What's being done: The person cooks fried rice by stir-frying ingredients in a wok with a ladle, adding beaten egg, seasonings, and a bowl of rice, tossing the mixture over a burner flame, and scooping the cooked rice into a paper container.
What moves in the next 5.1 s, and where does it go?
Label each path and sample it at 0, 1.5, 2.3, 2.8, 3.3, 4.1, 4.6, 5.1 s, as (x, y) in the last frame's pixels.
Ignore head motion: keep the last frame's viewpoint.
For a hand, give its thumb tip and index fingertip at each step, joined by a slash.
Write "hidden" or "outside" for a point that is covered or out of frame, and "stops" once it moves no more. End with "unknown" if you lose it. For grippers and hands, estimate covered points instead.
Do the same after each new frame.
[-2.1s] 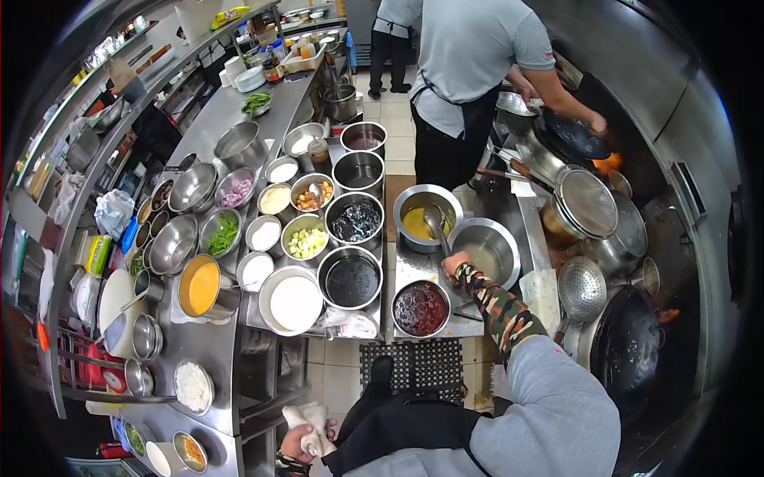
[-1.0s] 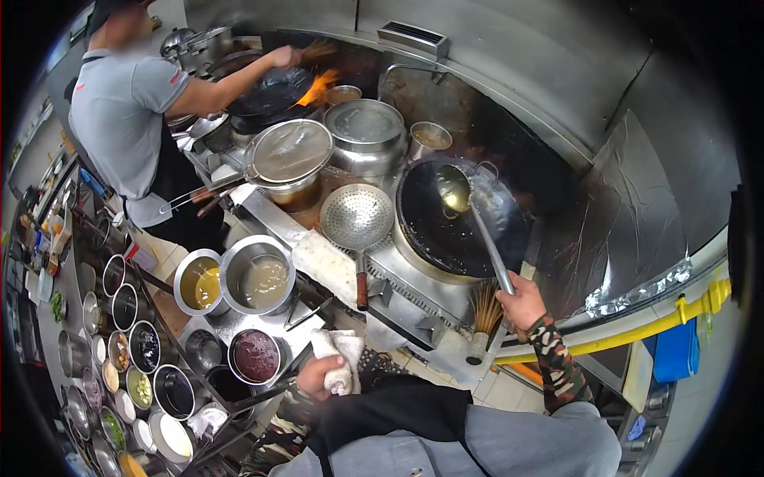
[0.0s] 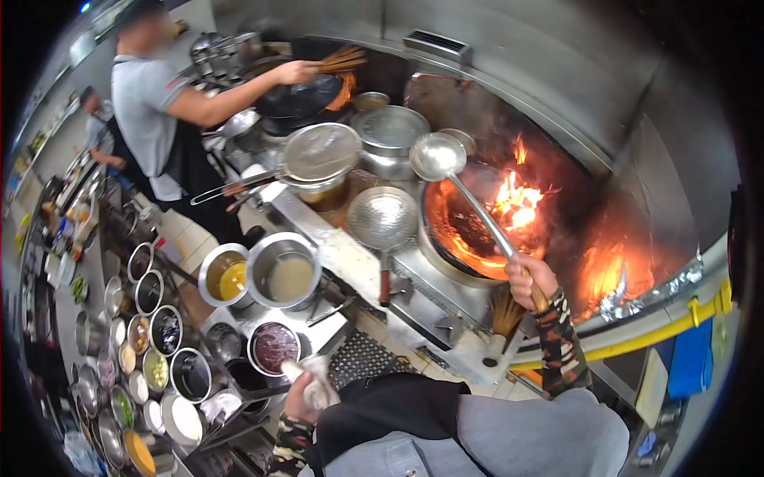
long steel ladle with wooden grip: (475, 205) (171, 470) outside outside outside (430, 296) (455, 233) (454, 241)
white cloth: (315, 382) (322, 474) outside outside outside (377, 329) (422, 276) (394, 303)
black wok: (487, 224) (487, 224) (487, 224) (487, 224) (487, 224) (426, 263) (453, 217) (449, 215)
left hand: (315, 373)/(328, 369) outside/(327, 467) outside outside outside (382, 306)/(389, 313) (425, 263)/(429, 268) (405, 293)/(409, 304)
right hand: (514, 253)/(498, 247) outside outside outside outside (458, 351)/(452, 345) (451, 272)/(457, 265) (457, 279)/(459, 268)

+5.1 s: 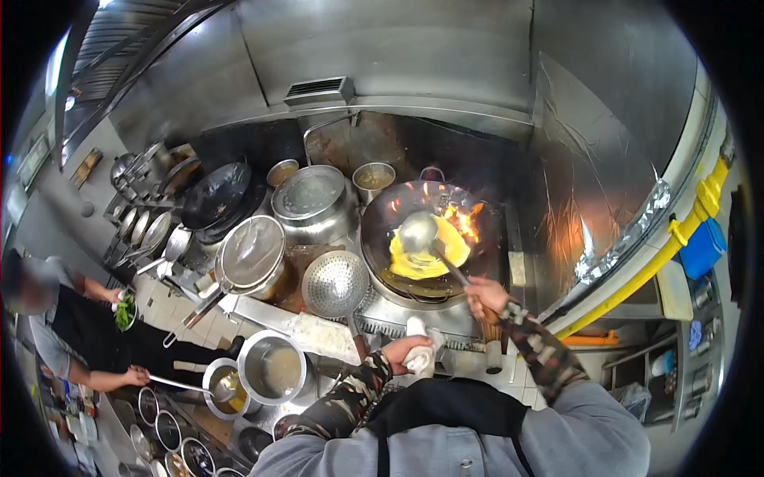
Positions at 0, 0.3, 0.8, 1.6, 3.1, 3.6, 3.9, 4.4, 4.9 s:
long steel ladle with wooden grip: (446, 262) (448, 267) (464, 275) (452, 260) (472, 299) (485, 365) (442, 306) hidden hidden
white cloth: (420, 352) (385, 367) (364, 361) (397, 333) (421, 337) (423, 410) outside outside outside
black wok: (430, 238) (430, 238) (430, 238) (430, 238) (420, 265) (417, 324) (417, 324) hidden hidden
left hand: (426, 337)/(435, 345) (387, 355)/(405, 347) (366, 353)/(380, 344) (391, 315)/(402, 319) (423, 318)/(429, 321) (424, 405)/(426, 406) outside unknown
right hand: (467, 296)/(463, 285) (471, 297)/(467, 294) (468, 300)/(467, 286) (458, 305)/(456, 293) (511, 347)/(505, 333) (493, 379)/(483, 360) (489, 326)/(470, 311) outside outside

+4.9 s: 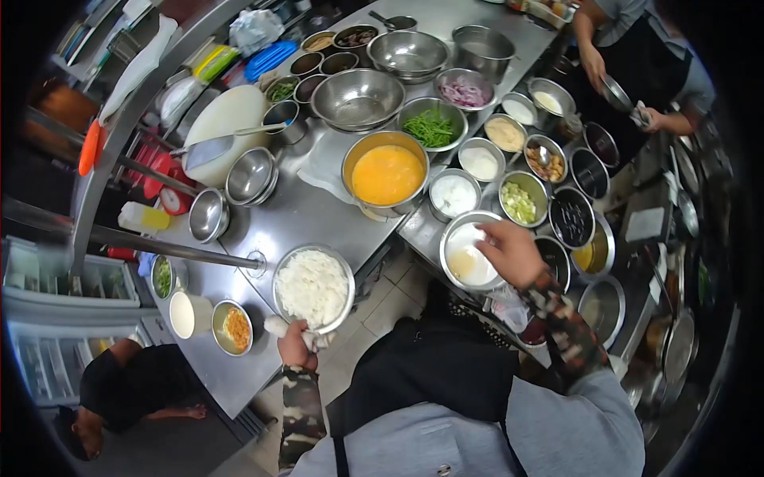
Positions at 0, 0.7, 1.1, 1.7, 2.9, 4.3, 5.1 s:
white cloth: (298, 333) (310, 300) (309, 272) (316, 254) (379, 193) (393, 182) (436, 364)
steel rice bowl: (313, 289) (359, 260) (367, 237) (378, 226) (439, 185) (448, 168) (482, 353)
small metal seasoning spoon: (452, 201) (480, 175) (490, 152) (494, 154) (523, 133) (532, 103) hidden
left hand: (301, 320)/(301, 310) (333, 297)/(325, 284) (333, 272)/(328, 257) (340, 254)/(336, 239) (404, 198)/(400, 188) (414, 183)/(409, 176) (460, 358)/(470, 340)
right hand: (480, 246)/(478, 226) (502, 195)/(498, 187) (501, 161)/(499, 160) (516, 156)/(512, 159) (535, 134)/(531, 137) (543, 119)/(538, 117) outside

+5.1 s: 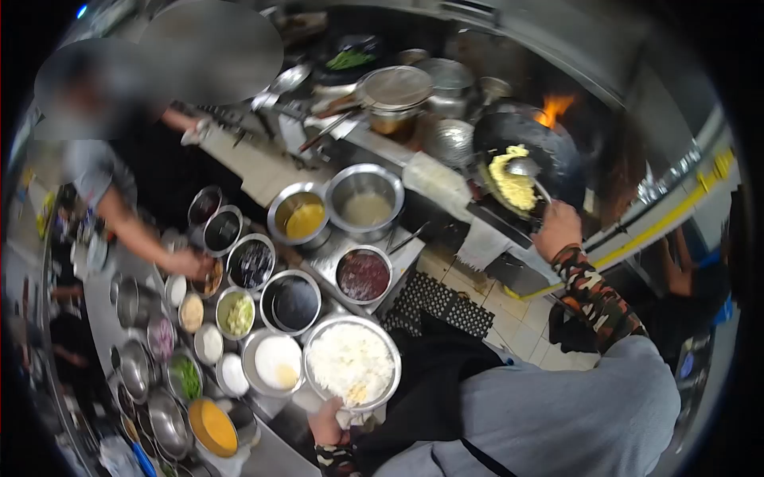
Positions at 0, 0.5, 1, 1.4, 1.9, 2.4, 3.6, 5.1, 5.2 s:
long steel ladle with wooden grip: (538, 187) (592, 216) (576, 196) (559, 195) (566, 190) (573, 185) (547, 170) (576, 114) (571, 119)
white cloth: (346, 415) (517, 136) (504, 116) (367, 473) outside (371, 445) outside (517, 191) (520, 188)
black wok: (528, 161) (528, 161) (528, 161) (528, 161) (528, 161) (528, 161) (528, 161) (533, 136) (531, 133)
steel rice bowl: (351, 363) (535, 140) (519, 121) (333, 432) outside outside outside hidden hidden
small steel bowl for diced vegetables: outside outside outside outside outside (375, 403) outside hidden hidden
left hand: (336, 398)/(330, 382) (516, 146)/(508, 130) (510, 133)/(500, 120) (361, 462)/(358, 456) outside (384, 431)/(379, 421) outside (517, 173)/(516, 181) (519, 174)/(519, 179)
right hand: (539, 233)/(547, 206) (607, 271)/(607, 252) (607, 235)/(601, 219) (568, 216)/(564, 202) (527, 219)/(522, 206) (596, 224)/(591, 206) (560, 180)/(560, 185) (589, 93)/(592, 99) (582, 101)/(585, 106)

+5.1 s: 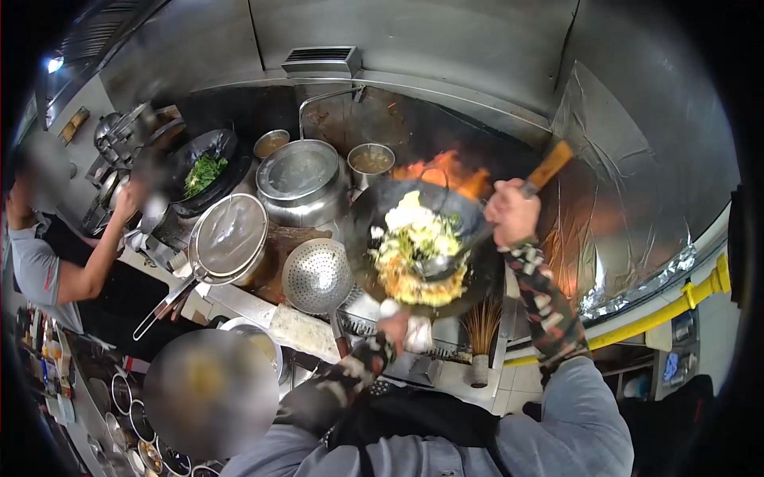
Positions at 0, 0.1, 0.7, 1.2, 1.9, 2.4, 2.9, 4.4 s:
long steel ladle with wooden grip: (477, 236) (469, 246) (450, 237) (444, 249) (452, 238) (450, 262) (462, 243) (460, 216)
white cloth: (412, 328) (412, 336) (381, 365) (401, 327) (401, 340) (400, 337) (385, 359) (369, 335)
black wok: (423, 247) (417, 254) (405, 266) (415, 248) (420, 253) (413, 255) (411, 266) (417, 238)
left hand: (408, 307)/(410, 311) (407, 317)/(410, 319) (385, 340)/(387, 343) (399, 340)/(397, 325) (390, 350)/(393, 329) (388, 353)/(395, 322) (392, 347)/(392, 339) (367, 315)/(378, 318)
right hand: (501, 185)/(507, 197) (489, 202)/(494, 211) (519, 183)/(519, 197) (484, 212)/(487, 225) (500, 199)/(505, 213) (492, 216)/(498, 226) (506, 203)/(513, 215) (471, 156)/(476, 163)

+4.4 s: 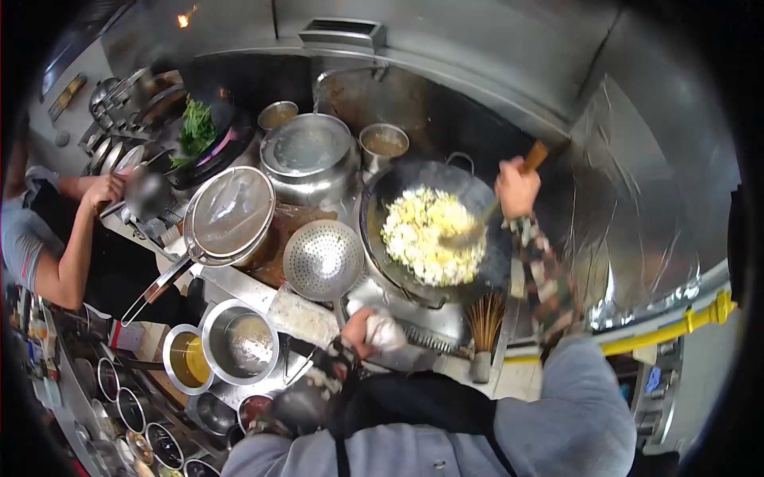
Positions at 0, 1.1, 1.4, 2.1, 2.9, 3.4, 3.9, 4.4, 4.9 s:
long steel ladle with wooden grip: (487, 215) (479, 257) (481, 258) (503, 204) (449, 220) (485, 220) (462, 201) (483, 244) (454, 200)
white cloth: (381, 329) (415, 323) (416, 324) (413, 299) (320, 465) (297, 446) (303, 416) (298, 388) (330, 387)
black wok: (438, 231) (435, 242) (435, 249) (439, 236) stops
left hand: (379, 308)/(391, 312) (407, 343)/(410, 328) (412, 332)/(415, 321) (414, 285)/(418, 290) (324, 456)/(327, 454) (299, 439)/(304, 435) (300, 418)/(305, 411) (299, 388)/(303, 382) (340, 386)/(341, 368)
right hand: (505, 155)/(510, 163) (534, 210)/(537, 225) (529, 218)/(532, 234) (552, 159)/(553, 175) (480, 163)/(485, 175) (502, 169)/(507, 182) (489, 142)/(491, 152) (524, 186)/(530, 204) (477, 147)/(481, 158)

